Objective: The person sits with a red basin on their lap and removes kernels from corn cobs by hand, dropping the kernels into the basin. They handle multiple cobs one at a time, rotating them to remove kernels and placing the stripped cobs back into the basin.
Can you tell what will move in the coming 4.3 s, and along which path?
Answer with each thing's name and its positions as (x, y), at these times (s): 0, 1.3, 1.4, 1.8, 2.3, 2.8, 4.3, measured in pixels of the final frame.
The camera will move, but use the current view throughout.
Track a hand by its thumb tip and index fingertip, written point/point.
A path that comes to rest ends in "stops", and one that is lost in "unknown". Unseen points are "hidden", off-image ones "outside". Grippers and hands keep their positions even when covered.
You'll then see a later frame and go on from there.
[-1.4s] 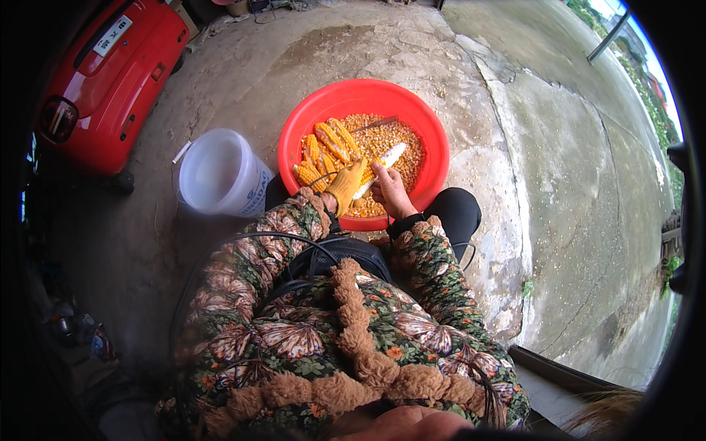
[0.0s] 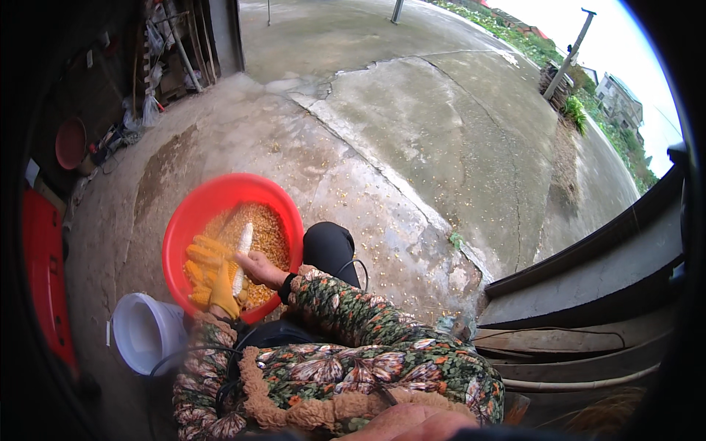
pale, mostly shelled corn cob: (242, 259) (247, 256) (247, 256) (245, 257) (240, 255) (252, 255) (262, 252)
left hand: (221, 259)/(240, 272) (240, 266)/(241, 266) (240, 265)/(240, 265) (240, 267)/(238, 264) (236, 271)/(231, 261) (249, 273)/(248, 262) (256, 274)/(258, 263)
right hand: (237, 254)/(241, 268) (244, 252)/(250, 263) (243, 252)/(249, 263) (241, 252)/(251, 266) (240, 257)/(247, 267) (246, 248)/(242, 258) (260, 238)/(260, 252)

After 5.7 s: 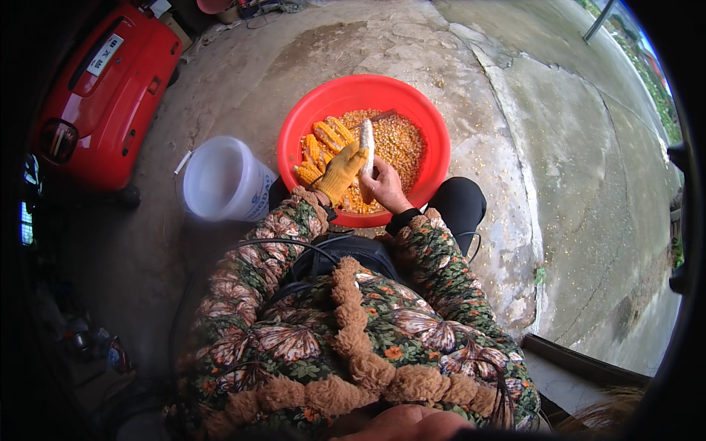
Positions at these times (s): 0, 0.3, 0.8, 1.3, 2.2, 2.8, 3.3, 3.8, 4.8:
pale, mostly shelled corn cob: (366, 160) (334, 146) (329, 152) (328, 155) (320, 152) (317, 148) (230, 145) (226, 175) hidden
yellow corn cob: (310, 178) (310, 178) (310, 178) (310, 178) (310, 178) (310, 178) (310, 178) (310, 178) (328, 155)
left hand: (362, 152)/(363, 152) (334, 128)/(340, 133) (334, 132)/(333, 145) (333, 136)/(335, 148) (309, 126)/(316, 139) (301, 121)/(310, 133) (211, 137)/(221, 137) (218, 164)/(227, 160) (330, 174)/(322, 163)
right hand: (361, 173)/(363, 165) (347, 177)/(356, 158) (340, 177)/(353, 184) (346, 171)/(353, 185) (345, 175)/(355, 160) (377, 155)/(372, 155) (354, 204)/(361, 208) (354, 223)/(363, 220) (351, 196)/(355, 197)

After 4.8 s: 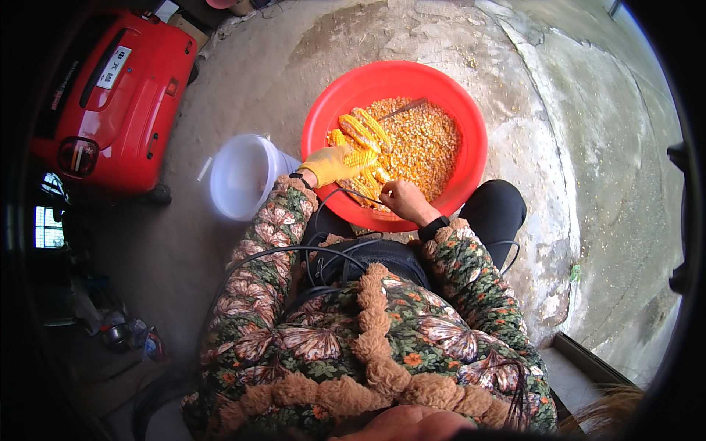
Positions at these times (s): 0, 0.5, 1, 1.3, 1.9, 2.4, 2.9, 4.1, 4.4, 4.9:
yellow corn cob: (351, 160) (396, 162) (402, 167) (396, 162) (399, 162) (392, 159) stops
left hand: (359, 171)/(350, 158) (398, 176)/(400, 166) (413, 177)/(409, 172) (405, 169)/(388, 158) (400, 173)/(391, 162) (398, 167)/(391, 160) (403, 171)/(395, 155) (401, 169)/(398, 161) (398, 168)/(396, 163) (400, 171)/(394, 156)
right hand: (382, 194)/(386, 194) (413, 147)/(407, 164) (421, 149)/(420, 162) (414, 139)/(412, 157) (398, 147)/(402, 156) (405, 145)/(405, 159) (398, 149)/(396, 165) (385, 160)/(389, 173) (391, 157)/(393, 173) (394, 155)/(395, 174)

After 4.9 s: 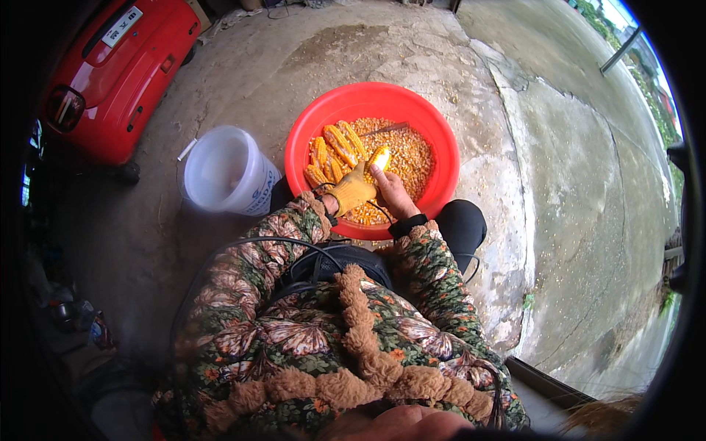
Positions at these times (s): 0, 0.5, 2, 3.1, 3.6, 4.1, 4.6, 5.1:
yellow corn cob: (373, 169) (374, 168) (379, 186) (380, 183) stops
left hand: (375, 184)/(371, 170) (371, 174)/(372, 184) (366, 205)/(376, 191) (381, 186)/(379, 185) (371, 174)/(379, 175) (367, 179)/(374, 171) (370, 170)/(381, 180) (375, 174)/(384, 182)
right hand: (374, 167)/(371, 185) (398, 159)/(390, 154) (393, 162)/(395, 175) (397, 159)/(389, 176) (414, 159)/(403, 171) (412, 160)/(402, 169) (415, 157)/(405, 164) (417, 158)/(407, 163)

